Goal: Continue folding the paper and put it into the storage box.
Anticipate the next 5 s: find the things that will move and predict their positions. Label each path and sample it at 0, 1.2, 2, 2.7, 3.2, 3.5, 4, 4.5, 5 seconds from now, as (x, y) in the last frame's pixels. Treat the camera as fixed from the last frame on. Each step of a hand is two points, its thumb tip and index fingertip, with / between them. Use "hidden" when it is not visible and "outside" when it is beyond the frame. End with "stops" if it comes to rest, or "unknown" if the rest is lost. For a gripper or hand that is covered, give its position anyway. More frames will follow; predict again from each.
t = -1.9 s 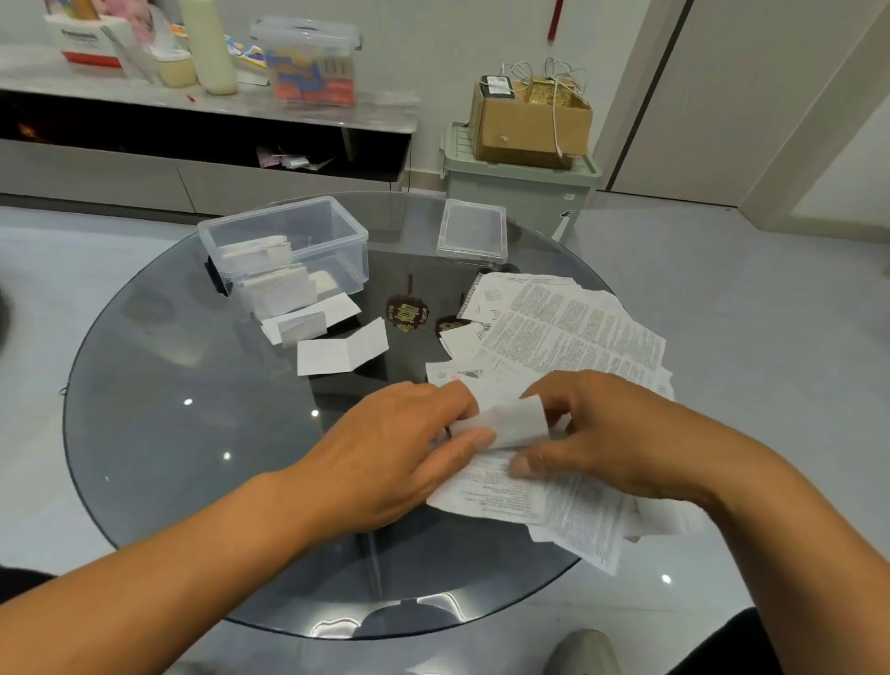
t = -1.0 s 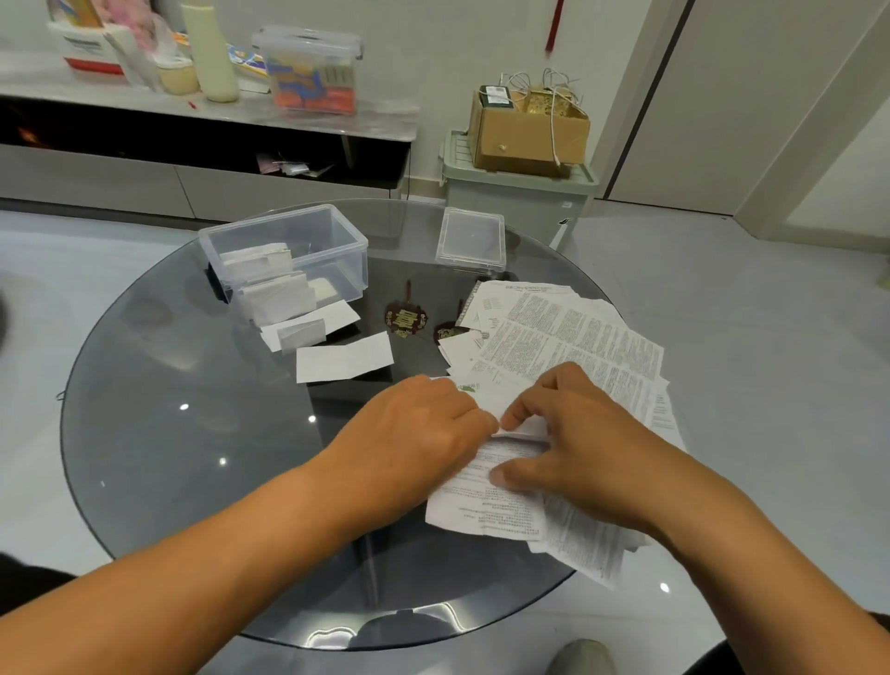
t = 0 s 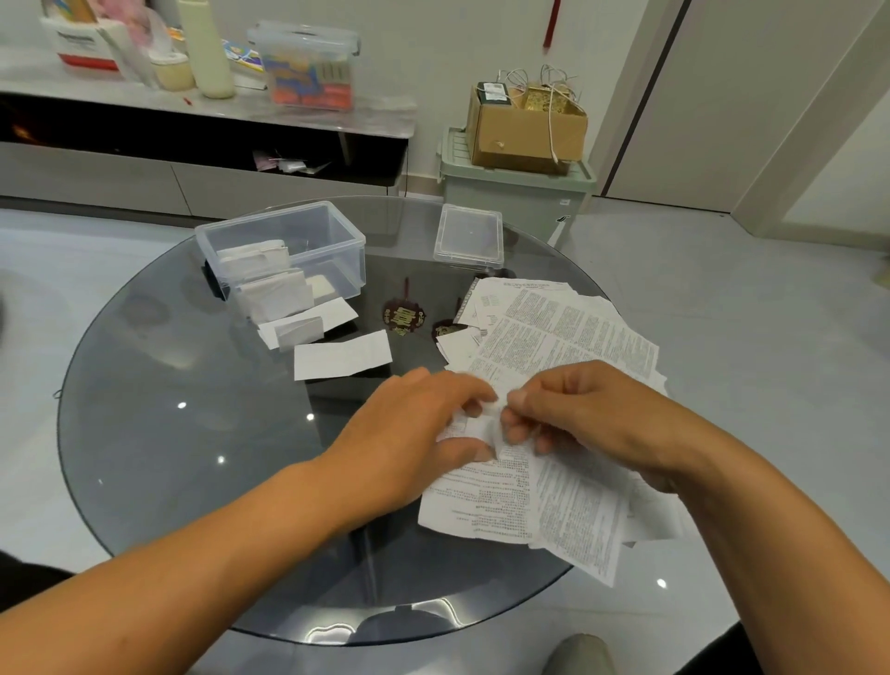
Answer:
small white paper slip: (487, 425) (458, 389) (321, 402) (297, 385) stops
small printed leaflet: (480, 498) (480, 498) (462, 464) (463, 452) (482, 421) (492, 431) (459, 424) (466, 421) (458, 400)
left hand: (494, 452)/(499, 401) (467, 403)/(466, 352) (332, 367)/(297, 396) (446, 551)/(469, 395) (465, 432)/(451, 334) (473, 454)/(473, 424) (475, 480)/(476, 349) (458, 420)/(452, 421) (453, 409)/(463, 359)
right hand: (508, 393)/(506, 429) (464, 405)/(463, 411) (468, 567)/(442, 438) (494, 451)/(501, 459) (470, 449)/(510, 402) (507, 425)/(543, 422) (485, 431)/(463, 424) (474, 446)/(466, 408) (448, 420)/(480, 400)

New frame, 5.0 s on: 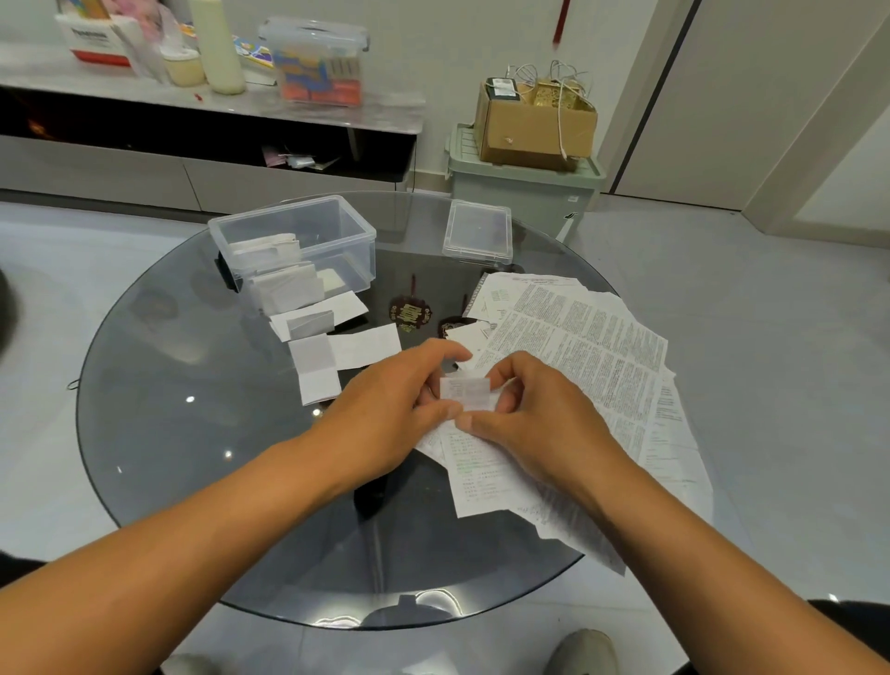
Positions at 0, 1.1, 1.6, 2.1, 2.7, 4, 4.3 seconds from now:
small printed leaflet: (467, 392) (410, 364) (350, 357) stops
leaflet with green logo: (488, 476) (479, 450) (488, 453) (473, 446) (477, 439) (465, 398) (458, 389)
left hand: (462, 402)/(472, 353) (386, 393)/(393, 395) (457, 433)/(464, 419) (451, 436)/(464, 425) (451, 454)/(483, 417) (485, 449)/(468, 396) (462, 401)/(457, 357)
right hand: (457, 412)/(488, 393) (473, 436)/(479, 412) (516, 446)/(508, 400) (471, 461)/(473, 424) (490, 470)/(484, 432) (477, 386)/(480, 402) (457, 393)/(484, 369)

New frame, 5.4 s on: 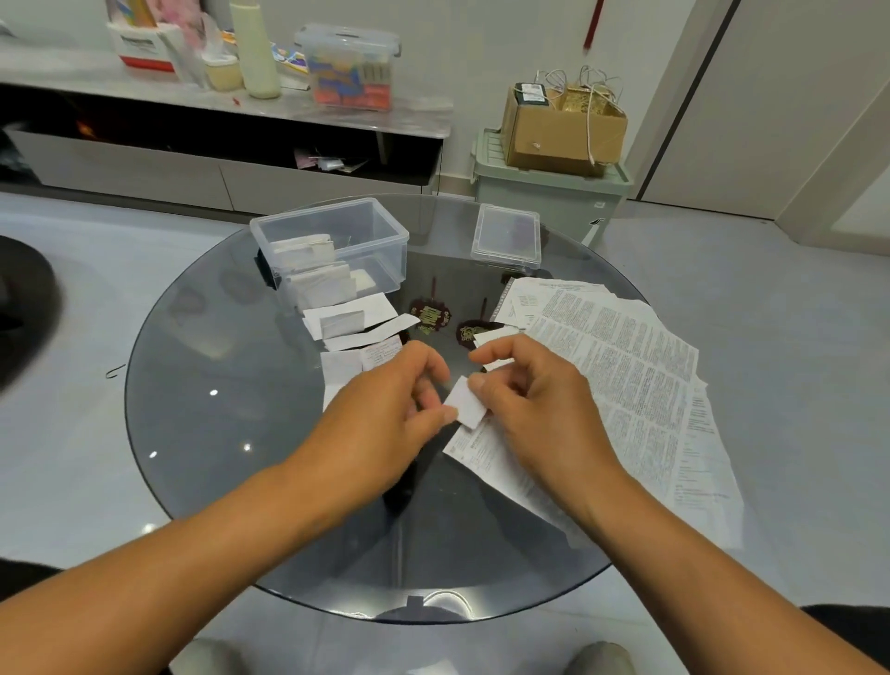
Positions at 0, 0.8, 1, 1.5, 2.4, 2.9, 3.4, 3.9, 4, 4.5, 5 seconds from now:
small white paper slip: (339, 374) (350, 357) (349, 343) (355, 356) (352, 365) (310, 344) (333, 335) (333, 333) (338, 331) hidden hidden
small printed leaflet: (380, 353) (387, 355) (388, 356) (393, 357) (371, 342) (334, 353) (355, 350) (354, 348) (360, 346) hidden hidden
leaflet with green logo: (466, 402) (393, 396) (366, 393) hidden hidden hidden hidden hidden hidden hidden hidden
folded white paper: (373, 333) (373, 333) (373, 333) (373, 333) (375, 335) (375, 336) (371, 332) (393, 366) (410, 325) (386, 341) (369, 369)
left hand: (453, 406)/(447, 384) (345, 355)/(345, 354) (354, 357)/(367, 343) (352, 362)/(371, 368) (360, 366)/(386, 348) (321, 338)/(340, 344) (346, 335)/(363, 340) (341, 335)/(358, 341) (345, 336)/(363, 338) (375, 375)/(381, 355) (360, 384)/(369, 369)
right hand: (476, 373)/(472, 361) (405, 387)/(399, 387) (385, 380)/(381, 378) (394, 330)/(403, 342) (374, 357)/(394, 338) (386, 333)/(426, 325) (367, 338)/(372, 293) (400, 358)/(413, 343) (417, 316)/(423, 305) (397, 330)/(390, 310) (386, 367)/(375, 360)

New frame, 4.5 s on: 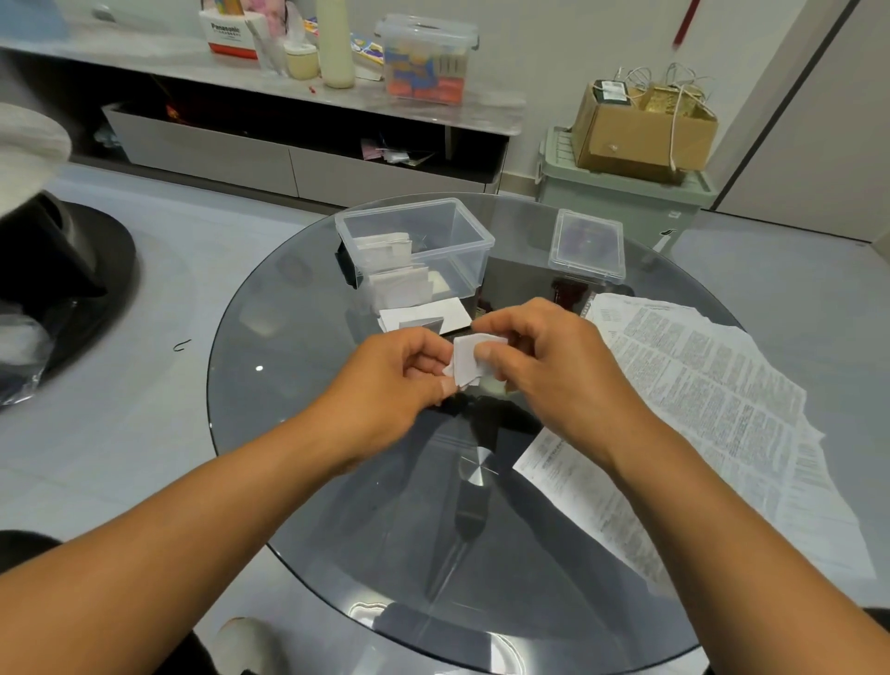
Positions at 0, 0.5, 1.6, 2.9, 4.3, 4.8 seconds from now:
folded white paper: (476, 358) (455, 386) (470, 361) (512, 331) (481, 339) (481, 338)
small folded paper bundle: (421, 324) (421, 324) (478, 328) (522, 306) (484, 319) (485, 316)
folded white paper strip: (444, 313) (444, 313) hidden (459, 332) (463, 356) hidden
left hand: (450, 387)/(460, 368) (435, 395)/(447, 382) (465, 365)/(462, 357) (439, 340)/(445, 342) (449, 330)/(461, 339) (459, 318)/(451, 305)
right hand: (480, 343)/(472, 321) (463, 381)/(452, 372) (483, 317)/(473, 328) (529, 297)/(504, 296) (501, 307)/(477, 311) (495, 315)/(492, 326)

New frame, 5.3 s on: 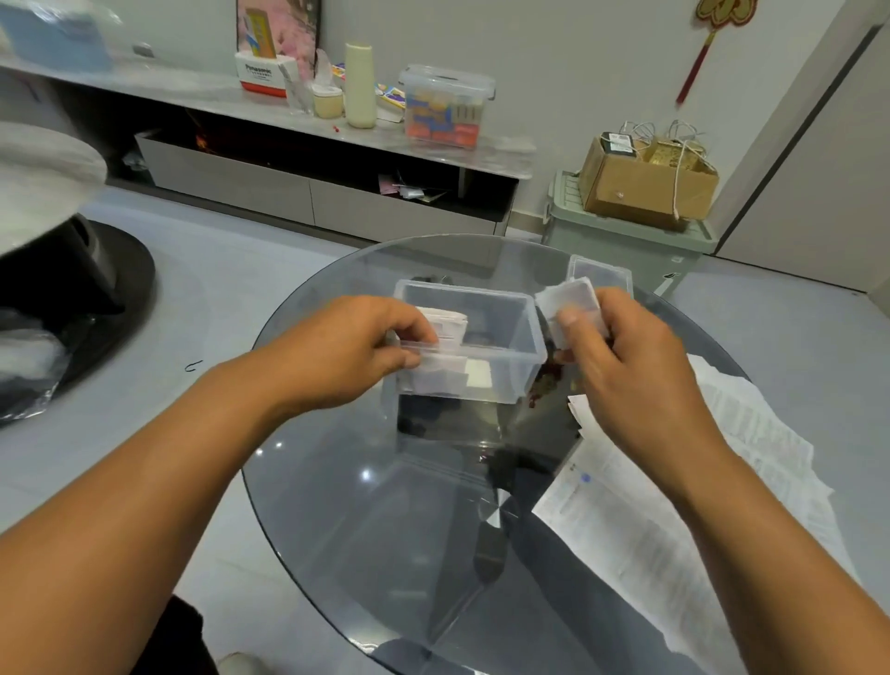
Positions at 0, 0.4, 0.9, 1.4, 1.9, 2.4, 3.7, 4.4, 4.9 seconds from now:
clear plastic storage box: (463, 344) (485, 410) (492, 432) (502, 420) (495, 432) (493, 415) (445, 323) stops
small folded paper bundle: (570, 306) (495, 316) (478, 402) (503, 352) (466, 401) (467, 394) hidden hidden hidden
large printed instruction sheet: (654, 515) (654, 515) (654, 515) (654, 515) (654, 515) (654, 515) (654, 515) (693, 541) (710, 563)
left hand: (417, 353)/(432, 344) (440, 412)/(452, 404) (449, 457)/(456, 397) (453, 463)/(471, 418) (455, 463)/(462, 381) (459, 454)/(483, 367) (412, 358)/(426, 274) (552, 534)/(628, 490) (622, 507)/(594, 398)
right hand: (573, 302)/(560, 323) (499, 318)/(510, 337) (479, 410)/(499, 426) (511, 346)/(524, 367) (490, 399)/(509, 425) (477, 395)/(473, 371) (569, 379)/(573, 388) (636, 445)/(616, 440) (627, 455)/(612, 449)

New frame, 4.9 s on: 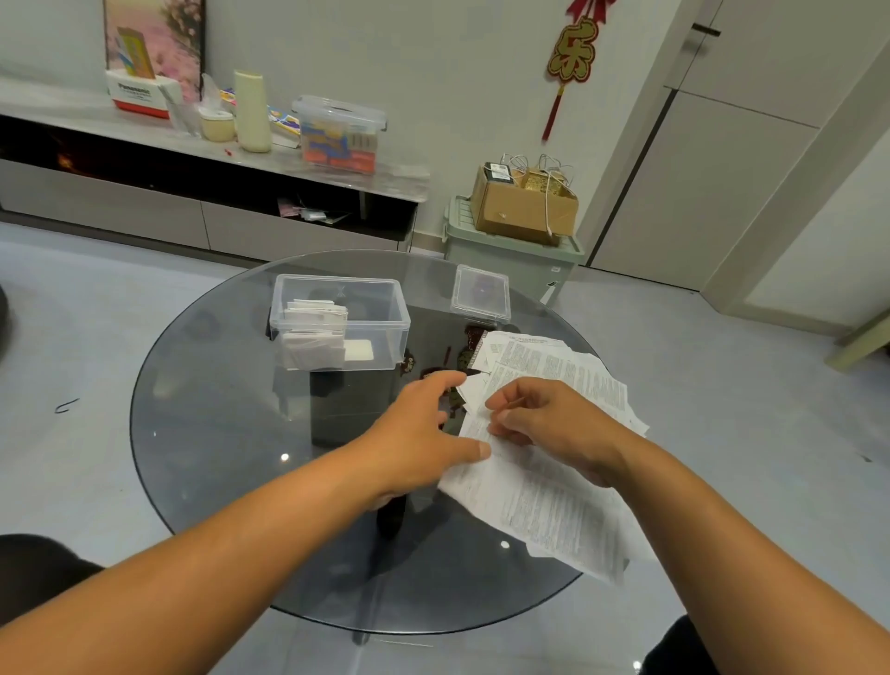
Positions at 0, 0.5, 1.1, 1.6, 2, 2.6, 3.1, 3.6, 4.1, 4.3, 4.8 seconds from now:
large printed instruction sheet: (545, 470) (520, 423) (483, 435) (489, 434) (470, 493) (483, 428) (499, 425) (508, 431) (512, 434) (498, 418) (459, 414)
pile of printed documents: (515, 352) (553, 554) (527, 502) stops
left hand: (492, 450)/(469, 371) (401, 421)/(410, 359) (373, 426)/(387, 386) (408, 467)/(421, 378) (406, 477)/(427, 454) (434, 442)/(421, 344) (472, 494)/(474, 420) (457, 464)/(469, 445) (480, 506)/(484, 434) (464, 473)/(477, 431) (434, 430)/(436, 431)
right hand: (501, 416)/(488, 412) (416, 517)/(414, 409) (427, 482)/(440, 499) (449, 447)/(452, 453) (489, 540)/(461, 509) (501, 416)/(529, 364) (527, 405)/(541, 365) (547, 375)/(545, 373) (527, 399)/(545, 364) (539, 360)/(528, 352) (487, 471)/(464, 426)

